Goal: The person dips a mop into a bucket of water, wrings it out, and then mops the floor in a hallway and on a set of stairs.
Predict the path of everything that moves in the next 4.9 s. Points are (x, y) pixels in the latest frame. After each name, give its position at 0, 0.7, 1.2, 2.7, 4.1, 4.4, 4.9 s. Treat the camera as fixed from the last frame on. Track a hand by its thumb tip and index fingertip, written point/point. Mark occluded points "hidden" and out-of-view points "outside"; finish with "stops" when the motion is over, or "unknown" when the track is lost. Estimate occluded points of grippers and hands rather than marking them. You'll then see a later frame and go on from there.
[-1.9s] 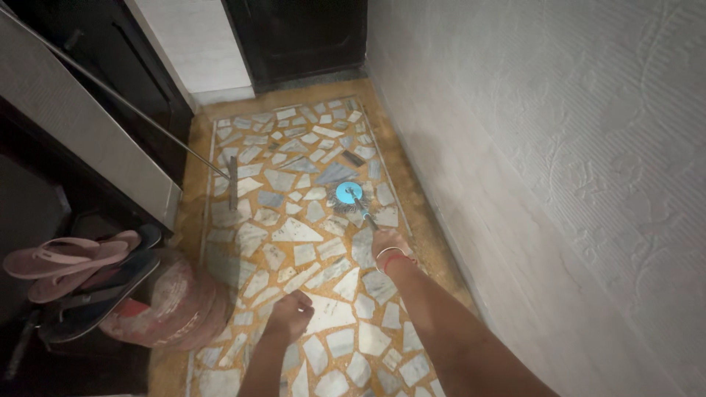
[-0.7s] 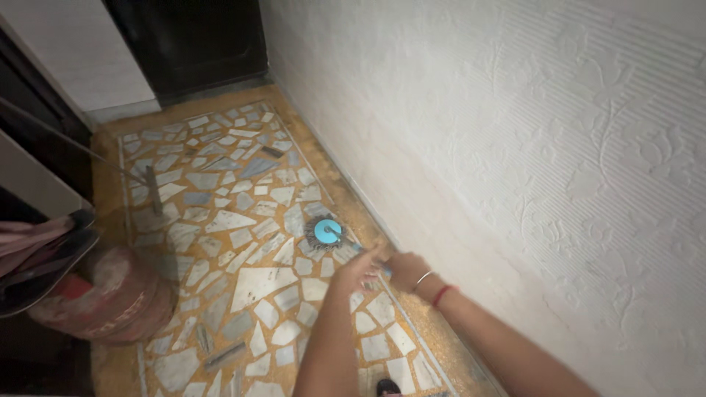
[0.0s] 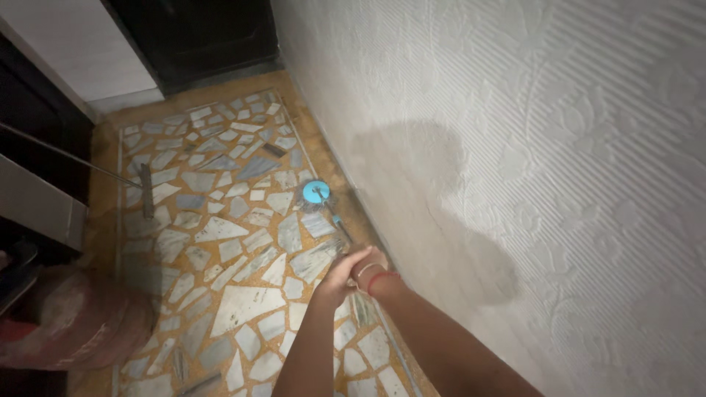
blue spin mop: (330, 213) (350, 224) (377, 303) (366, 286) (293, 266) (279, 296) outside
left hand: (369, 250)/(374, 253) (396, 235)/(389, 236) outside/(464, 330) (324, 322)/(312, 311) outside/(243, 388) outside outside
right hand: (348, 266)/(351, 264) (364, 258)/(371, 255) (440, 331)/(441, 320) (425, 347)/(417, 327) (345, 316)/(342, 301) (318, 359)/(313, 349) outside

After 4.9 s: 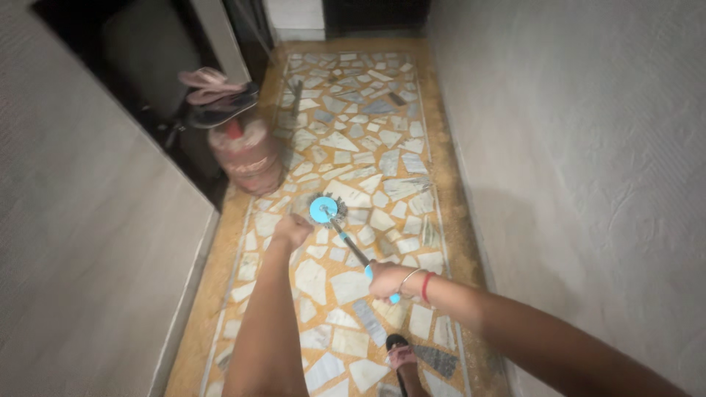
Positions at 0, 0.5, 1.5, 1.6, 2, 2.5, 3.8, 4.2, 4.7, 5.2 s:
blue spin mop: (342, 234) (298, 270) (254, 219) (249, 220) (242, 297) (176, 370) (221, 259) (245, 277) outside outside
left hand: (308, 229)/(301, 228) (254, 257)/(252, 258) (220, 278)/(217, 280) (217, 280)/(214, 283) (206, 300)/(201, 302) (194, 332)/(190, 332) (105, 369)/(110, 365) (137, 373)/(141, 371) (197, 383)/(199, 381) (231, 380)/(231, 378)
right hand: (377, 292)/(373, 278) (370, 313)/(353, 299) (297, 257)/(289, 238) (292, 258)/(289, 249) (291, 353)/(290, 341) outside (240, 302)/(242, 296) (291, 315)/(294, 306) outside outside

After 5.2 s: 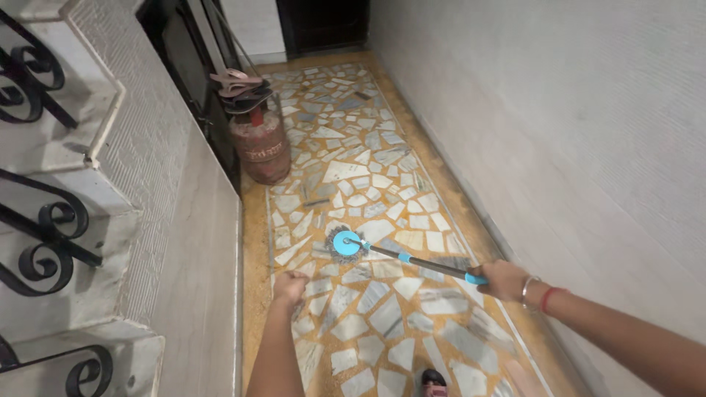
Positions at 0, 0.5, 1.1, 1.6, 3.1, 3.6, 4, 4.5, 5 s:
blue spin mop: (399, 256) (340, 204) (374, 213) (451, 296) (410, 186) (445, 197) (506, 260) (503, 258) (509, 208)
left hand: (307, 278)/(305, 280) (308, 275)/(305, 277) (313, 268)/(310, 269) (358, 291)/(354, 295) (370, 237)/(368, 240) (377, 254)/(375, 255) (409, 277)/(408, 276) (434, 272)/(433, 271) (439, 259)/(436, 259)
right hand: (478, 288)/(469, 275) (381, 227)/(380, 228) (421, 236)/(415, 229) (518, 330)/(516, 327) (427, 212)/(426, 216) (483, 210)/(482, 210) (565, 281)/(566, 283) (529, 286)/(525, 284) (559, 233)/(554, 232)

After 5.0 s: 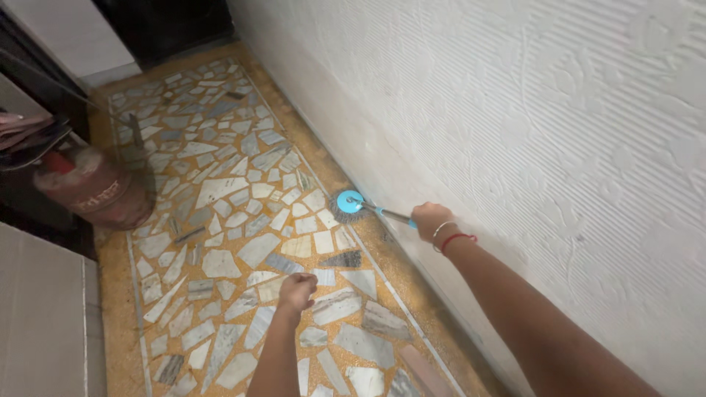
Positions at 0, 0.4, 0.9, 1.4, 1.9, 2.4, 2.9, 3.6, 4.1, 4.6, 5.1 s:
blue spin mop: (374, 210) (366, 202) (350, 224) (261, 322) outside outside (298, 328) (428, 289) (356, 339) outside outside
left hand: (313, 281)/(313, 280) (305, 294)/(305, 293) (265, 333)/(266, 328) outside outside outside outside outside outside outside outside
right hand: (424, 226)/(421, 225) (410, 228)/(406, 228) (359, 280)/(360, 276) outside outside (285, 393)/(260, 372) (386, 330)/(375, 306) (486, 338)/(491, 337) outside outside outside

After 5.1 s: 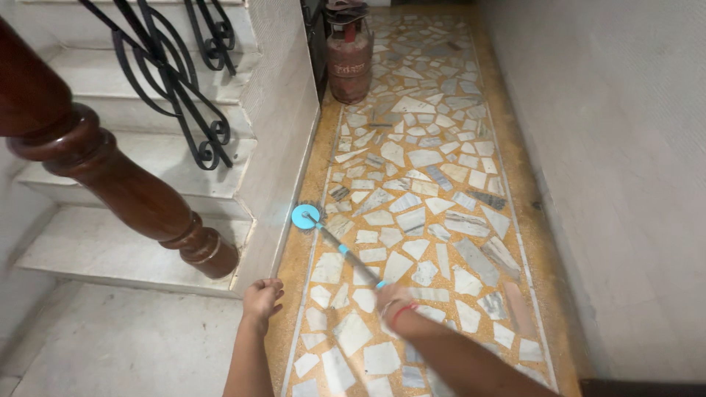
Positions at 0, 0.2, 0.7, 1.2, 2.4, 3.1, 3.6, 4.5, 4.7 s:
blue spin mop: (341, 247) (370, 238) (466, 236) (580, 251) (402, 258) (266, 360) (254, 343) (312, 205) (313, 201)
left hand: (279, 285)/(280, 282) (299, 283)/(300, 281) (400, 256)/(400, 255) (457, 246)/(455, 246) (299, 301)/(299, 298) (222, 342)/(224, 338) (195, 378)/(196, 372) (212, 352)/(215, 348) (216, 357)/(218, 352)
right hand: (386, 297)/(373, 277) (438, 285)/(414, 262) (548, 296)/(516, 268) (647, 331)/(622, 289) (393, 320)/(393, 320) outside outside/(240, 394) (314, 244)/(314, 236) (314, 238)/(317, 235)

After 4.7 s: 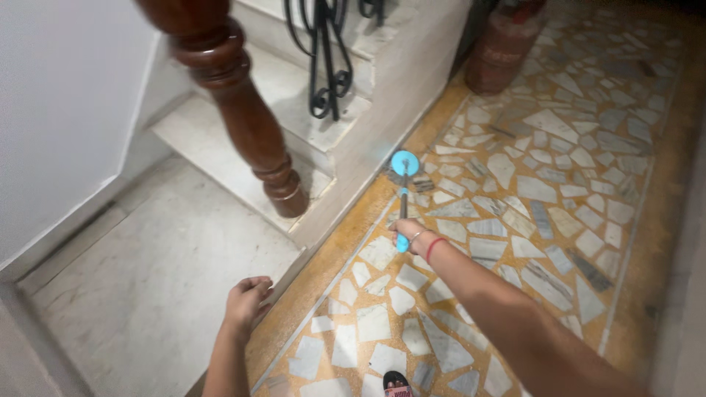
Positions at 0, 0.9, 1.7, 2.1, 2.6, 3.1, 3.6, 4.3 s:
blue spin mop: (405, 193) (305, 332) outside (182, 248) (133, 213) (102, 222) (124, 307) (109, 367)
left hand: (265, 284)/(268, 281) (280, 262)/(305, 284) outside/(59, 315) (69, 307)/(83, 308) (80, 292)/(94, 290) (31, 367)/(46, 361) outside outside
right hand: (388, 227)/(392, 225) (301, 153)/(295, 183) outside (276, 228)/(259, 204) (231, 194)/(210, 190) (189, 224)/(174, 212) (220, 309)/(202, 285) (226, 346)/(201, 338)

